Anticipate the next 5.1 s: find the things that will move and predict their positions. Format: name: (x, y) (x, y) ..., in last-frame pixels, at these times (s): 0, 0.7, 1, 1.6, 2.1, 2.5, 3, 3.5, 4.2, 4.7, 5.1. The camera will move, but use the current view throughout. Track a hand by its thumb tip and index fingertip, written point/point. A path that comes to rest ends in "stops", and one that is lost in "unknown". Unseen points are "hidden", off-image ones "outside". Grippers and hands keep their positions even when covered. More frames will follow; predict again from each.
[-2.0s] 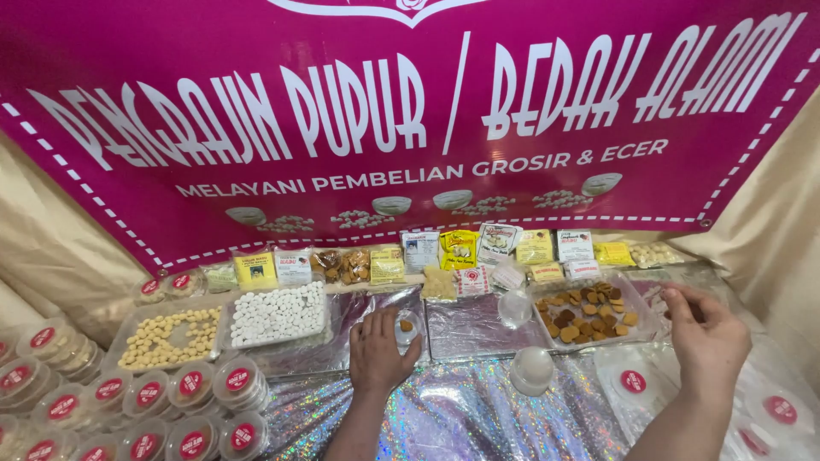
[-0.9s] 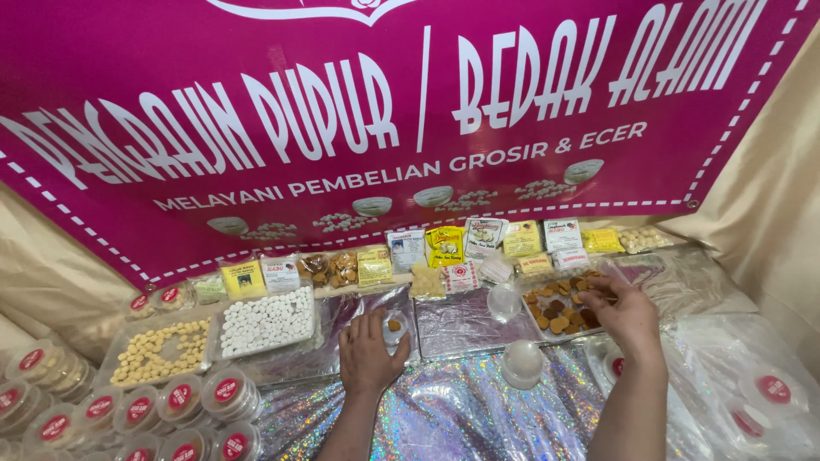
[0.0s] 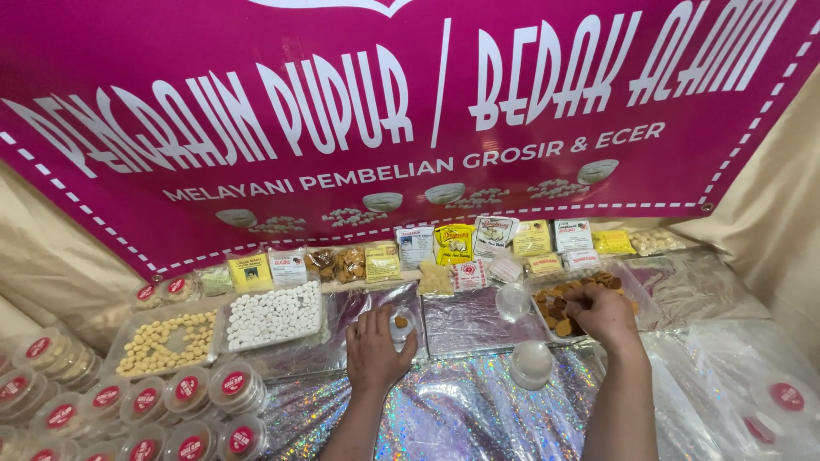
brown powder disc: hidden hidden hidden hidden hidden hidden hidden hidden hidden (530, 281) (497, 297)
left hand: (413, 331)/(389, 308) (413, 331)/(388, 308) (413, 331)/(390, 309) (411, 330)/(389, 307) (410, 329)/(387, 308) (410, 330)/(389, 307) (411, 330)/(388, 305) (411, 329)/(388, 307) (414, 329)/(392, 306) (416, 330)/(391, 307) (432, 338)/(400, 313)
right hand: (573, 306)/(566, 298) (594, 298)/(581, 288) (602, 290)/(590, 278) (590, 279)/(587, 266) (583, 283)/(572, 270) (576, 281)/(568, 271) (562, 283)/(555, 274) (570, 283)/(564, 272) (548, 301)/(539, 297) (511, 287)/(515, 274) (434, 316)/(434, 310)

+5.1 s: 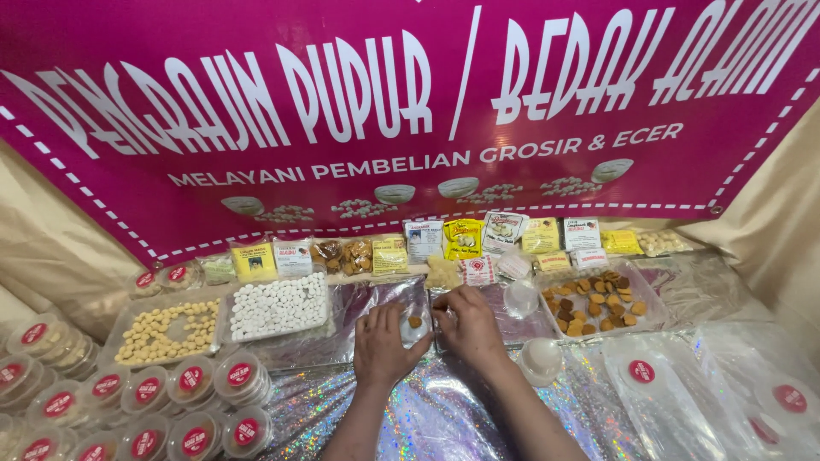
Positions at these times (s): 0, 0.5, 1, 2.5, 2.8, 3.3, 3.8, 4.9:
brown powder disc: (499, 295) (457, 313) (416, 331) stops
left hand: (433, 334)/(401, 308) (416, 340)/(406, 309) (429, 333)/(403, 308) stops
right hand: (436, 313)/(436, 306) (415, 330)/(415, 325) (431, 316)/(427, 309) (580, 293)/(578, 278) (582, 299)/(580, 278) (575, 292)/(581, 282) (567, 293)/(573, 289) (473, 284)/(475, 278)

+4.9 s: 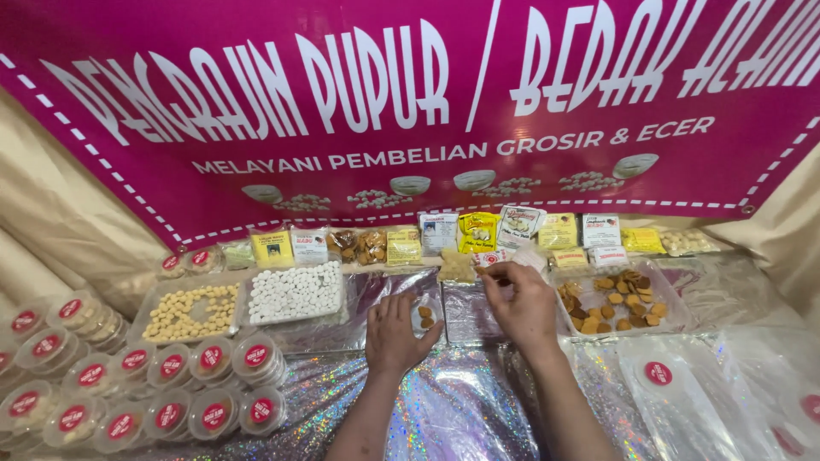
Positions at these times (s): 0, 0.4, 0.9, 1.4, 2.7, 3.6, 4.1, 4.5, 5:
small clear plastic cup: (424, 318) (423, 320) (421, 323) (425, 323) (416, 332) (417, 334) (416, 334) (415, 335) (407, 327)
clear lid with red sticker: (657, 373) (657, 373) (657, 373) (657, 373) (657, 373) (657, 373) (659, 372) (704, 288) (450, 305)
brown powder disc: (482, 270) (424, 311) (421, 317) (418, 323) hidden hidden hidden hidden hidden
left hand: (440, 326)/(414, 300) (431, 330)/(415, 299) (424, 331)/(419, 300) (437, 332)/(418, 301) (431, 337)/(408, 306) (433, 341)/(410, 309) (433, 341)/(409, 310) (431, 345)/(405, 312) (421, 339)/(394, 313)
right hand: (486, 280)/(488, 275) (431, 314)/(431, 309) (424, 321)/(428, 316) (450, 297)/(449, 298) (639, 277)/(640, 270) (652, 386)/(658, 345) (647, 389)/(661, 348) (691, 296)/(706, 282) (444, 294)/(448, 291)

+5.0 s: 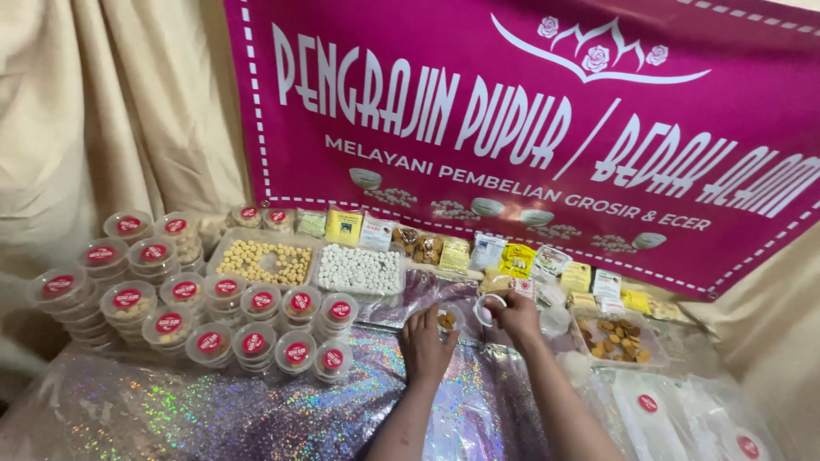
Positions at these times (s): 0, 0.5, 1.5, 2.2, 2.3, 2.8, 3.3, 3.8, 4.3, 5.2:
small clear plastic cup: (448, 320) (444, 322) hidden hidden (446, 321) (445, 322) (432, 332) (353, 348) (341, 353) (337, 351)
clear lid with red sticker: (491, 309) (445, 315) hidden hidden (446, 316) (445, 317) (431, 326) (351, 343) (339, 348) (337, 347)
left hand: (458, 332)/(440, 305) (450, 333)/(437, 300) (438, 326)/(434, 300) (440, 332)/(437, 303) (436, 349)/(432, 303) (437, 340)/(429, 308) (422, 356)/(412, 323) (397, 378)/(393, 358) (401, 387)/(395, 354) (435, 368)/(437, 352)
right hand: (485, 299)/(487, 298) (440, 303)/(443, 302) (444, 304)/(447, 288) (442, 307)/(445, 292) (432, 316)/(451, 296) (432, 327)/(465, 293) (418, 339)/(437, 313) (345, 366)/(356, 322) (339, 373)/(347, 320) (498, 353)/(507, 333)

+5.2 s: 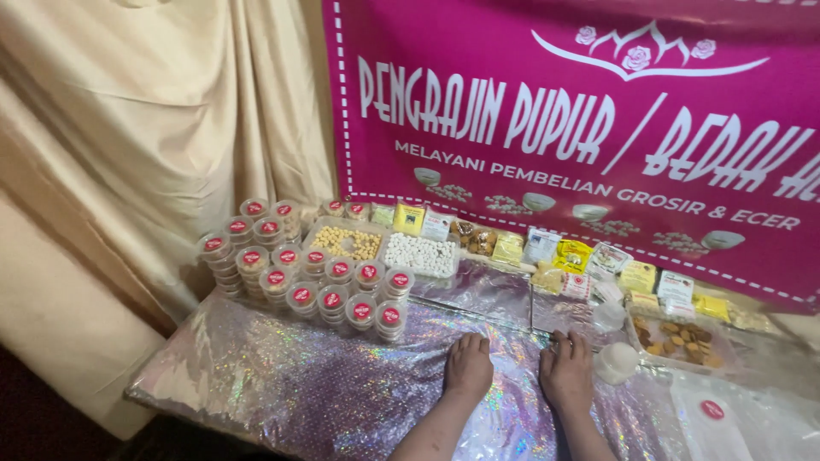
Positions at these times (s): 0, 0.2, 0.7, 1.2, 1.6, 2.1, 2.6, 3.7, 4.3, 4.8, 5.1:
small clear plastic cup: (609, 316) (609, 316) (609, 316) (609, 316) (609, 316) (618, 328) (614, 323) (506, 295) (508, 302) stops
left hand: (483, 356)/(487, 342) (515, 359)/(514, 351) (596, 349)/(602, 328) (636, 372)/(637, 343) (628, 333)/(622, 302) (632, 336)/(619, 319) (628, 331)/(610, 315) (511, 306)/(500, 279) (509, 307)/(492, 282) stops
right hand: (547, 348)/(557, 330) (547, 350)/(557, 328) (546, 351)/(563, 332) (552, 367)/(563, 347) (554, 356)/(559, 335) (543, 359)/(559, 329) (545, 355)/(561, 327) (541, 349)/(553, 329) stops

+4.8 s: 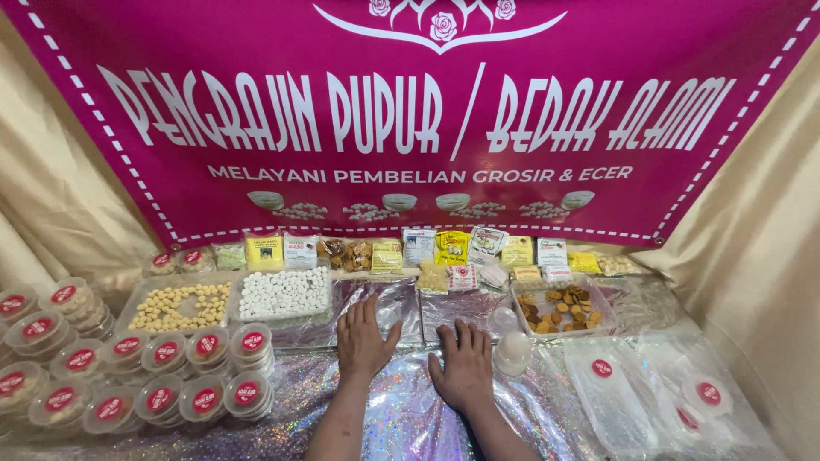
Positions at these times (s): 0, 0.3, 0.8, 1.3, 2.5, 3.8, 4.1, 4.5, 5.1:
left hand: (400, 321)/(374, 293) (399, 322)/(375, 298) (400, 323)/(376, 299) (401, 322)/(377, 299) (401, 322)/(378, 299) (386, 326)/(379, 299) stops
right hand: (430, 355)/(439, 330) (431, 356)/(440, 331) (432, 349)/(439, 327) (566, 285)/(562, 286) (552, 274)/(557, 273) (389, 317)/(385, 313) (387, 319)/(385, 319) stops

